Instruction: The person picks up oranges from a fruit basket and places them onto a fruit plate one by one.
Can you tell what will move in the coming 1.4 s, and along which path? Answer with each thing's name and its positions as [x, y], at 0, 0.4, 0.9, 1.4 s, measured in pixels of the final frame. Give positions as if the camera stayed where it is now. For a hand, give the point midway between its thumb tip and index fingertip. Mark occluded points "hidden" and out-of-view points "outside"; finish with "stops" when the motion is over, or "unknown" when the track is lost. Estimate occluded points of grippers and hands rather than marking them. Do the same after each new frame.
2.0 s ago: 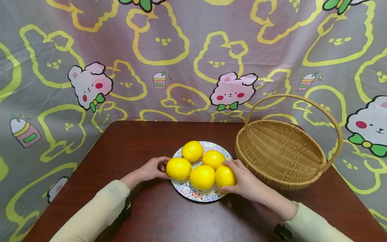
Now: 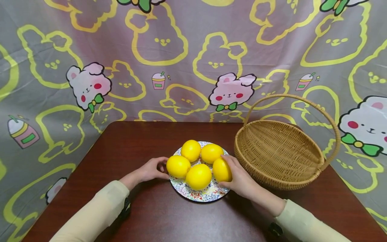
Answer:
right hand: [220, 170] [219, 170] [218, 167] [227, 162]

